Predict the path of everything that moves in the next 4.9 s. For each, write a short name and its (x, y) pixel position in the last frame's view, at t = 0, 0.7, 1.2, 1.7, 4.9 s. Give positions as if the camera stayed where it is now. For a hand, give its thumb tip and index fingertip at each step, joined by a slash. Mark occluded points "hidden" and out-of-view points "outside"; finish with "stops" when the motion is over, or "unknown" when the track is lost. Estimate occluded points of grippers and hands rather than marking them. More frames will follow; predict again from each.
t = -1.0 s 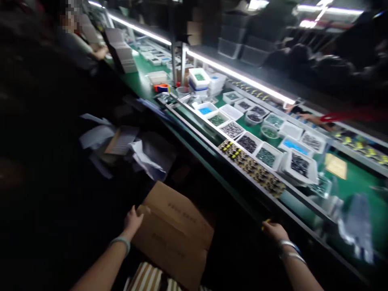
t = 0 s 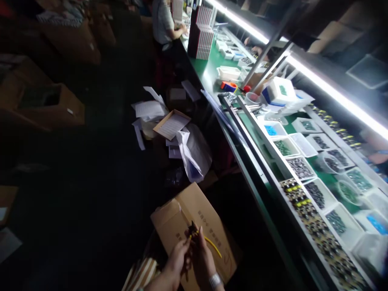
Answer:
brown cardboard box: (193, 234) (188, 233) (186, 234) (184, 235) (194, 234)
yellow-handled cutters: (201, 237) (173, 192) (175, 191) (178, 190) (222, 264)
left hand: (190, 233)/(194, 248) (173, 209)/(170, 208) (174, 211)/(173, 208) (176, 212)/(174, 212) (201, 256)/(199, 248)
right hand: (199, 230)/(186, 230) (169, 195)/(172, 193) unknown

